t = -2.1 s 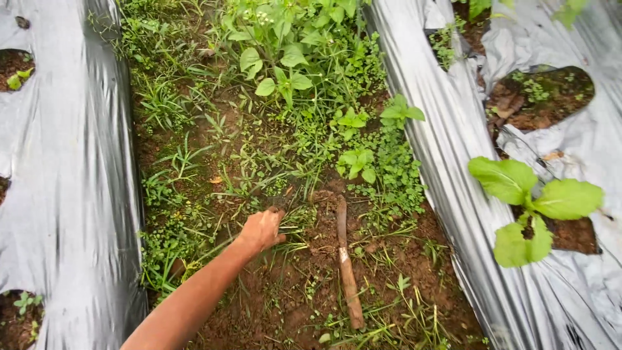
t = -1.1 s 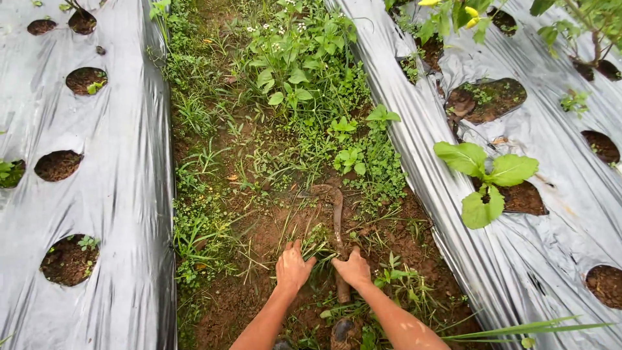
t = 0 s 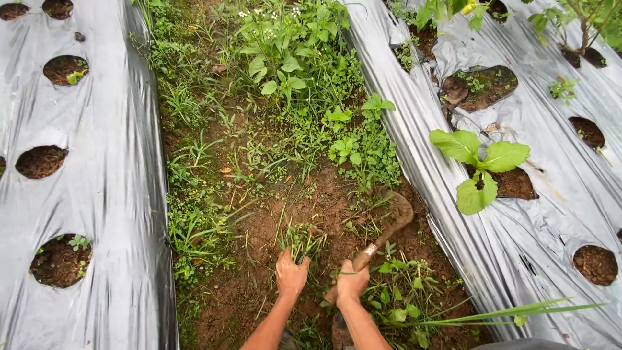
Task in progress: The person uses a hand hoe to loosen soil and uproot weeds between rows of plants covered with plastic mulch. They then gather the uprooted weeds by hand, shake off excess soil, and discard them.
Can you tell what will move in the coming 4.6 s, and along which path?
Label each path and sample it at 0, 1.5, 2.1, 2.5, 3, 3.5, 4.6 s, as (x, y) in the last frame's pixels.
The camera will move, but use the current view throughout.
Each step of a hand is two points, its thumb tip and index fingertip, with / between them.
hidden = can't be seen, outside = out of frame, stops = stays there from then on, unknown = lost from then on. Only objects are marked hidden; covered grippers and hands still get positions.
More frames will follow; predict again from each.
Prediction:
hand hoe with curved blade and wooden handle: (371, 250) (335, 239) (320, 216) (316, 205) (313, 199) (314, 183) (321, 217)
bunch of uprooted weeds with soil: (299, 240) (274, 227) stops
left hand: (309, 260)/(287, 250) (290, 261)/(267, 253) (279, 273)/(258, 264) (281, 276)/(262, 264) (285, 278)/(269, 265) stops
right hand: (350, 264)/(353, 264) (319, 257)/(319, 255) (308, 236)/(307, 236) (309, 221)/(308, 218) (307, 217)/(306, 216) (306, 200)/(305, 200) (319, 239)/(318, 238)

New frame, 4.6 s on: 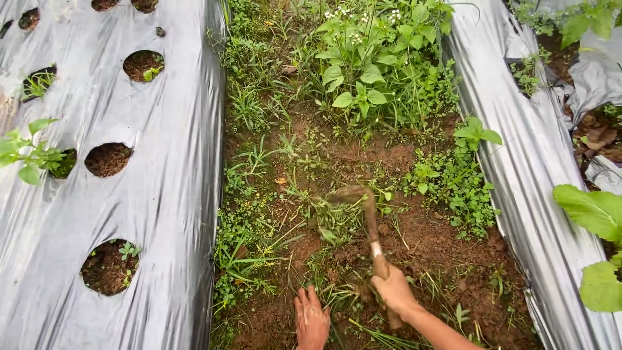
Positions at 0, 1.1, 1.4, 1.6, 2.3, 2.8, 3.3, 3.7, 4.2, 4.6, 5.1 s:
hand hoe with curved blade and wooden handle: (376, 248) (387, 182) (373, 245) (410, 180) (347, 200) (363, 181) (333, 189) (354, 193) (392, 248) (400, 256) (375, 284)
right hand: (373, 278)/(371, 275) (363, 212)/(364, 210) (365, 273)/(362, 273) (381, 206)/(382, 204) (341, 231)/(339, 224) (340, 204)/(344, 205) (325, 219)/(325, 220) (335, 226)/(338, 223) (391, 281)/(388, 280) (385, 287)/(385, 287) (371, 320)/(372, 320)

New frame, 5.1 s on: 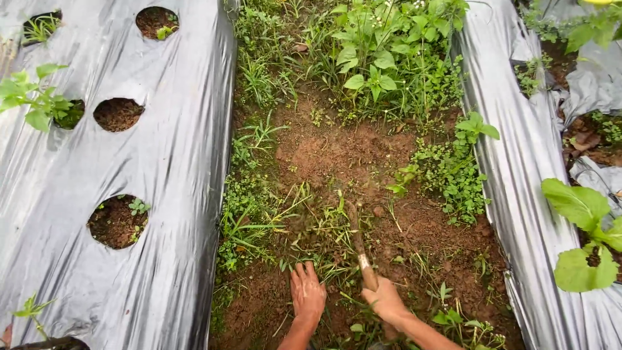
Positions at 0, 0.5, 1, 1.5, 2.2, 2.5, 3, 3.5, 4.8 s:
hand hoe with curved blade and wooden handle: (363, 261) (344, 222) (360, 233) (382, 247) (395, 188) stops
bunch of uprooted weeds with soil: (326, 229) (326, 229) (326, 229) (326, 229) (340, 194) (335, 201) (364, 235) hidden (478, 182)
left hand: (321, 282)/(306, 261) (322, 284)/(309, 265) (322, 283)/(308, 263) (322, 282)/(309, 264) (329, 214)/(305, 167) (326, 214)/(311, 191) (330, 225)/(343, 220) (441, 203)/(454, 179) (353, 152)/(369, 141)
right hand: (362, 289)/(363, 289) (342, 249)/(340, 249) (363, 261)/(362, 262) (379, 274)/(378, 276) (333, 251)/(359, 212) (335, 231)/(343, 224) (368, 235)/(388, 228) (602, 285)/(616, 234) (513, 198)/(511, 162)

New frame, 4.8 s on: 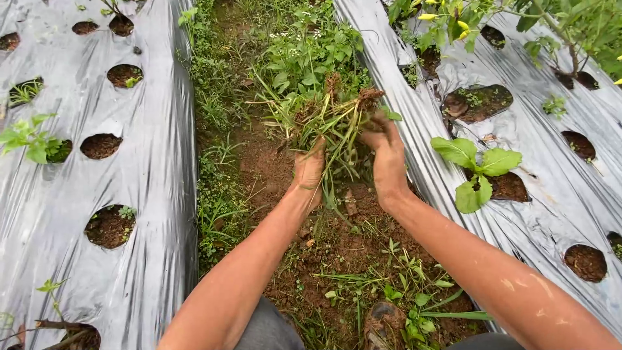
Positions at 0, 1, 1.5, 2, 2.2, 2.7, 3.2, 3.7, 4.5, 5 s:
bunch of uprooted weeds with soil: (330, 122) (293, 128) (266, 135) (280, 125) (294, 130) (290, 133) (283, 133) (293, 135) (289, 133) (299, 132)
grass tuft with muddy roots: (358, 107) (421, 103) (485, 123) (400, 269) stops
long-stemmed weed with roots: hidden hidden hidden hidden (322, 116) (383, 77) hidden hidden hidden hidden
left hand: (302, 154)/(312, 143) (303, 152)/(304, 152) (284, 145)/(282, 142) (279, 158)/(292, 140) (293, 155)/(300, 147) (306, 152)/(308, 155) (305, 145)/(296, 146) (309, 148)/(303, 148) (308, 142)/(302, 144) (312, 143)/(305, 148)
right hand: (370, 137)/(369, 119) (418, 89)/(425, 92) (505, 103)/(515, 113) (392, 150)/(388, 144) (347, 124)/(351, 120) (422, 56)/(423, 52) (370, 187)/(376, 169) (351, 156)/(352, 133) (354, 164)/(353, 158) (343, 144)/(346, 139)

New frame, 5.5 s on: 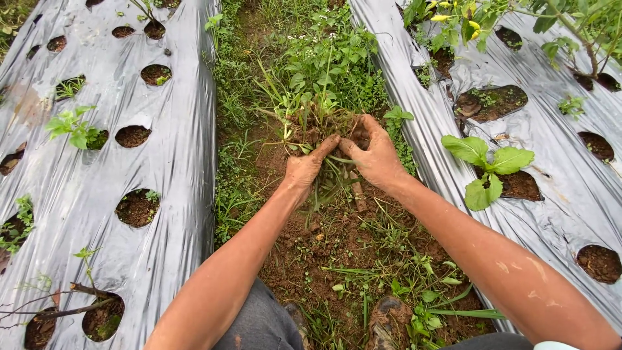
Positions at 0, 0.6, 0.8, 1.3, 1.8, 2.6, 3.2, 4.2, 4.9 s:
bunch of uprooted weeds with soil: (316, 126) (293, 118) (308, 126) (324, 140) (325, 142) (299, 133) (338, 135) (325, 148) (331, 145)
leafy weed with brown stems: hidden hidden hidden hidden hidden hidden hidden (339, 142) (428, 71)
left hand: (341, 136)/(332, 139) (313, 129)/(305, 143) (335, 147)/(317, 165) (340, 163)/(324, 128) (332, 159)/(310, 131) (318, 149)/(292, 150) (327, 159)/(339, 152) (352, 157)/(333, 134) (310, 163)/(333, 158)
right hand: (336, 141)/(343, 128) (396, 180)/(402, 170) (373, 134)/(371, 128) (340, 143)/(337, 126) (386, 132)/(385, 122) (379, 187)/(377, 176) (343, 156)/(367, 141) (327, 147)/(332, 139) (484, 50)/(491, 45)

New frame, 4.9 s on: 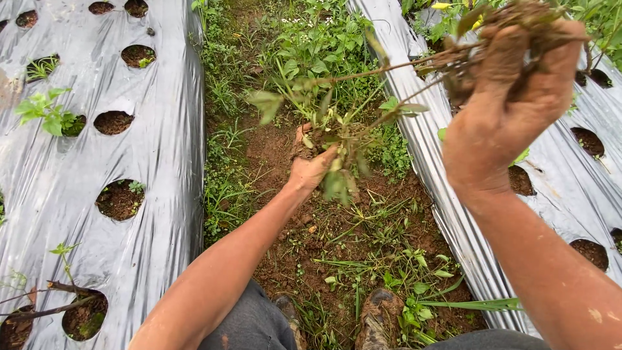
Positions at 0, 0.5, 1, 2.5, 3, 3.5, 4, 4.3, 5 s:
bunch of uprooted weeds with soil: (326, 136) (307, 125) (332, 136) (299, 118) (328, 123) (326, 127) (315, 121) (334, 127) (318, 121)
left hand: (303, 154)/(327, 150) (290, 144)/(303, 142) (337, 138)/(337, 144) (313, 130)/(273, 133) (347, 144)/(300, 123) (342, 147)/(298, 136) (342, 135)/(293, 131) (348, 152)/(312, 136) (324, 139)/(323, 130)
right hand: (507, 39)/(515, 34) (381, 167)/(391, 157) (359, 143)/(358, 136) (401, 164)/(400, 150) (346, 140)/(358, 133) (363, 143)/(360, 128) (402, 207)/(403, 182) (371, 149)/(369, 148) (376, 145)/(376, 143)

